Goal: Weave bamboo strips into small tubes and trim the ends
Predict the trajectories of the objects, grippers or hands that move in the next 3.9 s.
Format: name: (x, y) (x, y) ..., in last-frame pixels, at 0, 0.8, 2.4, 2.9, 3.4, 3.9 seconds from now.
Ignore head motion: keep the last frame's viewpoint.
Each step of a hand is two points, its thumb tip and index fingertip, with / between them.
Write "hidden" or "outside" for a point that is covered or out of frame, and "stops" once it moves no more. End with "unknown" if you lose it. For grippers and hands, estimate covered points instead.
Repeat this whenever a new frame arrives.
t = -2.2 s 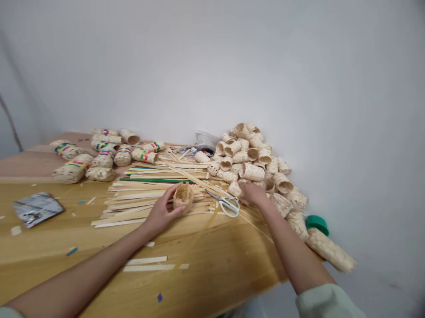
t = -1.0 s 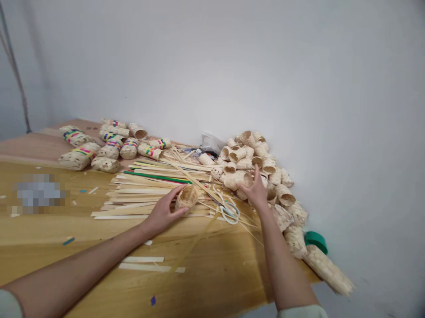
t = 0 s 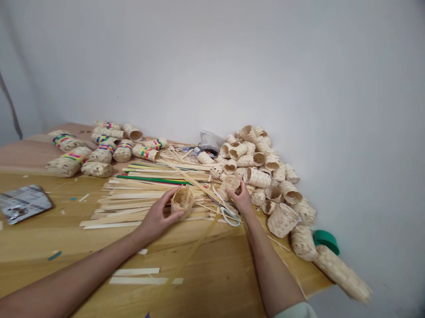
wide woven bamboo tube: (183, 201) (182, 201) (182, 202) (184, 201) (178, 195) (175, 194)
small pale woven bamboo tube: (230, 186) (234, 182) (219, 184) stops
left hand: (184, 210)/(181, 188) (184, 210)/(181, 188) (183, 212)/(182, 189) (184, 214)/(182, 188) (171, 190)/(178, 183) (166, 187)/(183, 188)
right hand: (227, 189)/(235, 177) (236, 184)/(238, 177) unknown

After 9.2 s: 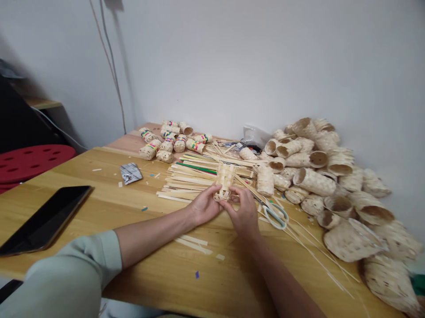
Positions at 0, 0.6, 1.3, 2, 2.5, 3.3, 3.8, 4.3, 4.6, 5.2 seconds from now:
left hand: (223, 187)/(228, 185) (224, 192)/(228, 184) (221, 186)/(234, 187) (224, 187)/(227, 182) (222, 191)/(228, 184) (222, 184)/(232, 184) (222, 187)/(229, 184) (222, 181)/(224, 172) (224, 184)/(221, 169) (231, 195)/(225, 169)
right hand: (223, 200)/(229, 189) (224, 200)/(229, 193) (226, 201)/(233, 186) (223, 201)/(229, 188) (222, 202)/(227, 190) (223, 202)/(229, 186) (221, 203)/(229, 188) (231, 197)/(235, 179) (232, 195)/(235, 178) (239, 190)/(238, 182)

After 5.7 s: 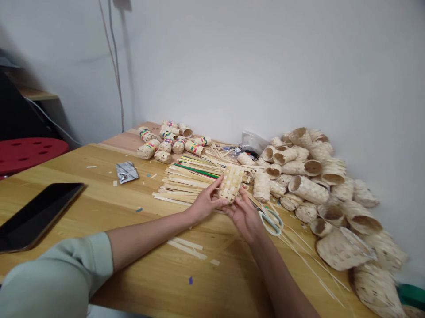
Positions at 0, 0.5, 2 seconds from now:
right hand: (235, 197)/(236, 185) (235, 194)/(234, 184) (225, 204)/(239, 180)

